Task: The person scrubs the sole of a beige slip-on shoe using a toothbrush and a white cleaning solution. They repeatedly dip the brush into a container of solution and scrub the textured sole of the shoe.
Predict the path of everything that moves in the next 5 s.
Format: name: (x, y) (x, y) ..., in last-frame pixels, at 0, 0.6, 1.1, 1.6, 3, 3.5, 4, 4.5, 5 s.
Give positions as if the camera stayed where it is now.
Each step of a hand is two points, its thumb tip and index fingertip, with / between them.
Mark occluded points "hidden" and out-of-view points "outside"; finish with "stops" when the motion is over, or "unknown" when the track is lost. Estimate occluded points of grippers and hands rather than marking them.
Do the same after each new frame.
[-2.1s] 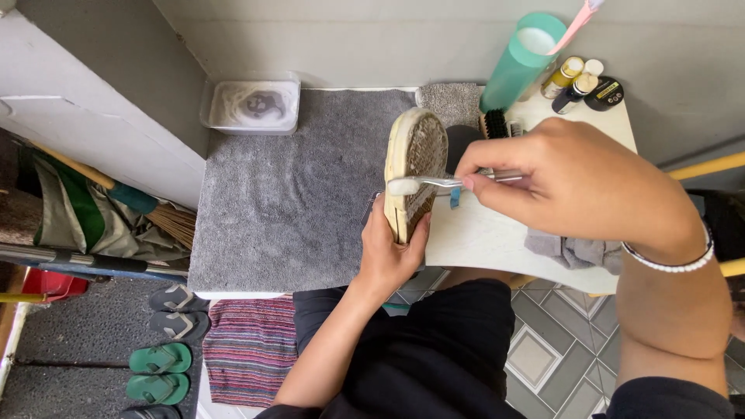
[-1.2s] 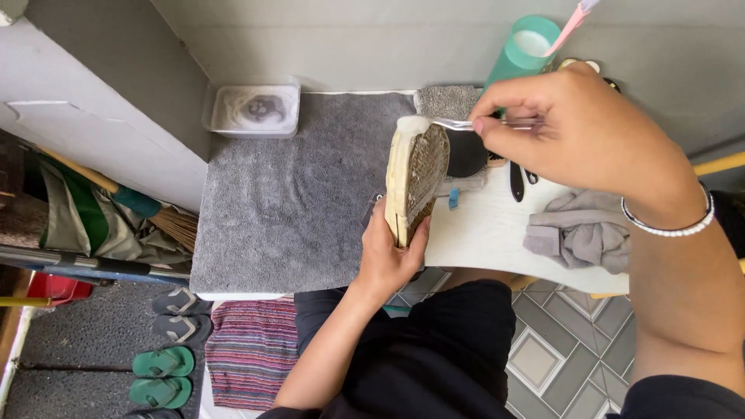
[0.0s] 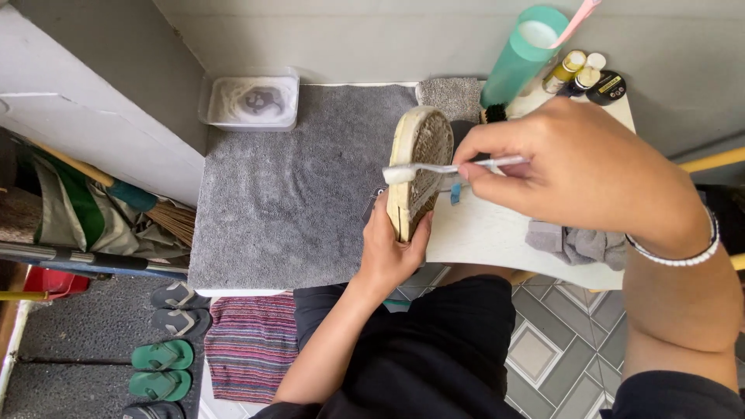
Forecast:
beige slip-on shoe: (418, 177) (397, 181) (379, 186) (367, 192) (351, 194) (357, 195) (360, 193) stops
clear-handled toothbrush: (449, 169) (433, 136) (436, 143) (405, 203) (400, 210) (409, 210) (384, 228) (406, 218) (419, 202)
left hand: (427, 219)/(399, 185) (412, 205)/(392, 189) (395, 209)/(372, 176) (386, 215)/(364, 181) (380, 215)/(328, 187) (384, 216)/(335, 187) (395, 219)/(343, 190) (391, 219)/(340, 189) (396, 220)/(346, 188)
right hand: (470, 174)/(467, 180) (445, 155)/(438, 146) (449, 151)/(440, 148) (419, 209)/(411, 201) (413, 229)/(407, 225) (420, 228)/(412, 222) (395, 248)/(390, 245) (413, 238)/(409, 234) (427, 218)/(421, 214)

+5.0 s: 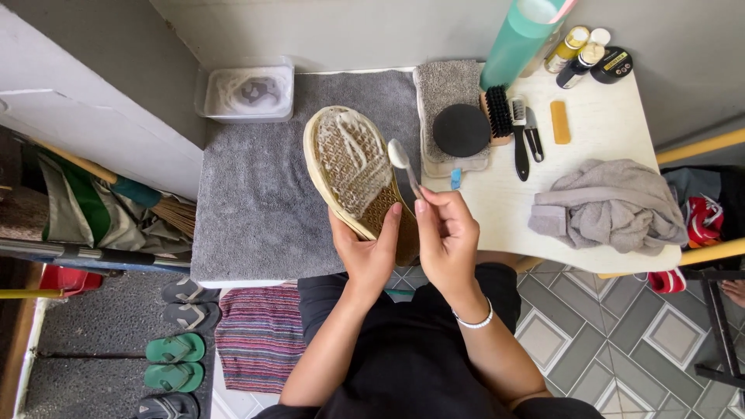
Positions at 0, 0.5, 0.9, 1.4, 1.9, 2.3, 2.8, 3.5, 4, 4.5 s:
beige slip-on shoe: (360, 184) (359, 181) (360, 183) (364, 180) (374, 184) (371, 182) (316, 208) (298, 218) stops
clear-handled toothbrush: (416, 187) (377, 214) (396, 187) (406, 179) (419, 169) (397, 157) (354, 78) (306, 95) (317, 97) (326, 87)
left hand: (394, 206)/(342, 176) (395, 210)/(343, 181) (399, 205)/(347, 176) (395, 209)/(350, 183) (398, 209)/(351, 181) (408, 205)/(363, 180) (340, 218)/(308, 205) (312, 222)/(289, 210) (312, 220)/(289, 209) (314, 224)/(293, 204)
right hand: (424, 203)/(418, 199) (388, 230)/(385, 222) (405, 206)/(402, 200) (415, 197)/(411, 192) (432, 184)/(422, 182) (412, 178)/(404, 175) (367, 90)/(368, 95) (319, 103)/(315, 104) (334, 103)/(321, 101) (338, 88)/(343, 93)

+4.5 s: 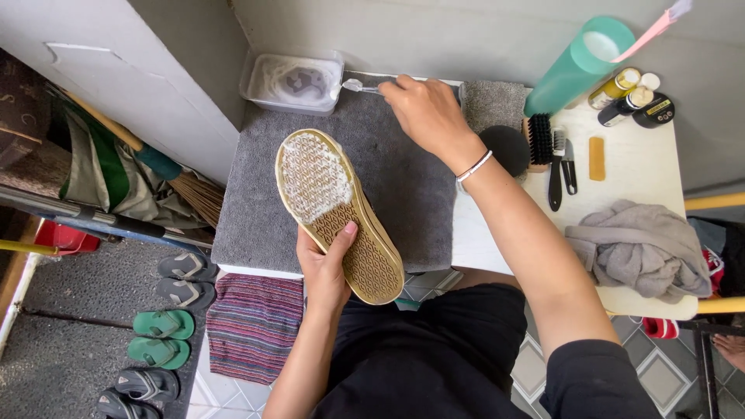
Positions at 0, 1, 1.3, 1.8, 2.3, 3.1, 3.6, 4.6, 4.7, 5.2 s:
beige slip-on shoe: (339, 216) (340, 217) (339, 217) (337, 217) (338, 216) (339, 215) (340, 212) (387, 219) stops
clear-handled toothbrush: (378, 90) (369, 90) (376, 88) (355, 78) (367, 84) (352, 66) (344, 63) (442, 164) (441, 165) (426, 182)
left hand: (352, 225)/(330, 201) (352, 226)/(332, 203) (351, 227)/(331, 202) (350, 228)/(331, 205) (350, 227)/(330, 204) (351, 226)/(330, 203) (352, 223)/(334, 199) (398, 240)/(378, 199) stops
right hand: (390, 93)/(395, 98) (379, 96)/(373, 94) (389, 95)/(382, 90) (364, 85)/(366, 88) (376, 93)/(378, 88) (363, 67)/(374, 79) (356, 62)/(354, 74) (452, 173)/(442, 182) (449, 173)/(442, 182) (439, 190)/(431, 199)

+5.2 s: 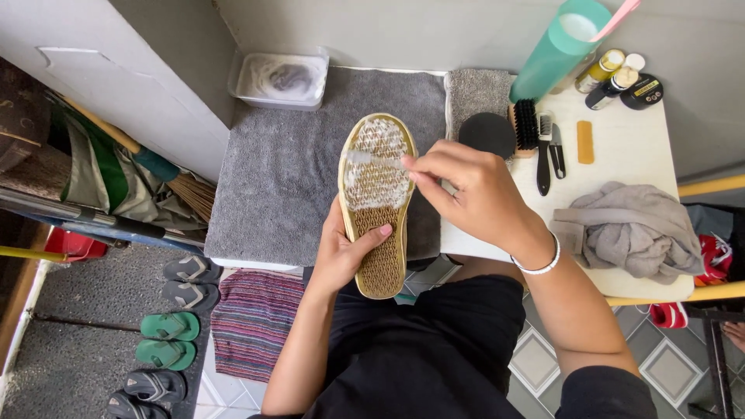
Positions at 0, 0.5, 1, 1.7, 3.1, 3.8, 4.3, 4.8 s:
beige slip-on shoe: (377, 206) (379, 206) (380, 205) (385, 207) (386, 209) (390, 213) stops
clear-handled toothbrush: (402, 164) (401, 175) (412, 177) (433, 180) (458, 201) (448, 206) (448, 198) (442, 199)
left hand: (386, 228)/(367, 185) (387, 228)/(371, 187) (386, 227)/(367, 180) (392, 230)/(372, 184) (398, 230)/(379, 185) (402, 237)/(384, 191) (401, 241)/(383, 194) (405, 243)/(391, 199)
right hand: (415, 172)/(407, 180) (414, 181)/(408, 193) (422, 181)/(415, 190) (443, 184)/(435, 192) (465, 213)/(457, 215) (453, 213)/(447, 212) (455, 209)/(449, 211) (456, 206)/(450, 206)

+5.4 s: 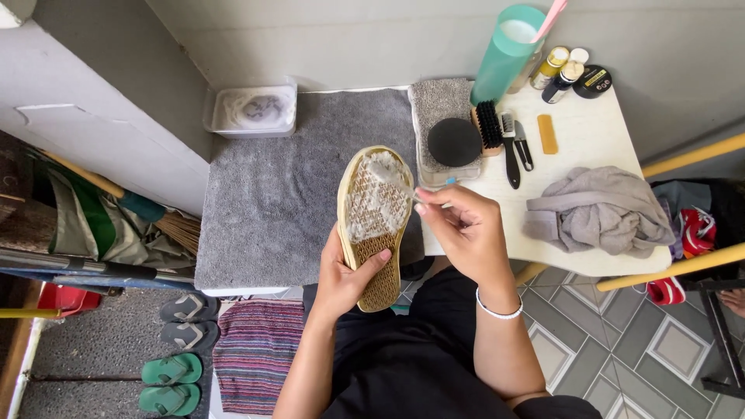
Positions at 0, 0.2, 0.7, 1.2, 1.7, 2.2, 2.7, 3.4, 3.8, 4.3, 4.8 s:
clear-handled toothbrush: (414, 196) (415, 189) (401, 198) (422, 187) (427, 183) (411, 175) (412, 174) (394, 212) (392, 198) (387, 198) (391, 212)
right hand: (421, 207)/(416, 200) (422, 197)/(414, 191) (413, 205)/(406, 203) (429, 196)/(421, 192) (434, 192)/(430, 187) (415, 180)/(408, 178) (421, 181)/(413, 175) (405, 219)/(398, 222) (402, 203)/(395, 207) (400, 203)/(393, 211) (401, 212)/(394, 220)

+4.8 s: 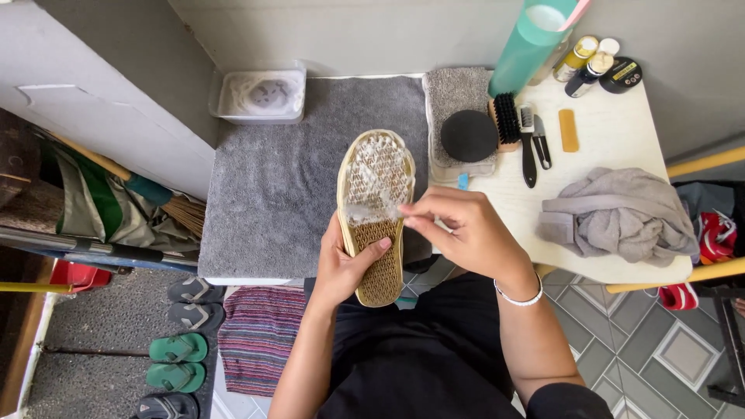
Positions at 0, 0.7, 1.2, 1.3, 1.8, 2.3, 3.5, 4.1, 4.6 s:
clear-handled toothbrush: (399, 212) (433, 187) (441, 198) (434, 214) (437, 207) (443, 208) (449, 191) (432, 186) (438, 178)
right hand: (409, 212)/(402, 220) (441, 196)/(435, 194) (451, 204)/(444, 203) (445, 218)/(438, 220) (450, 209)/(444, 211) (454, 214)/(449, 216) (456, 198)/(452, 204) (441, 193)/(434, 196) (445, 184)/(438, 181)

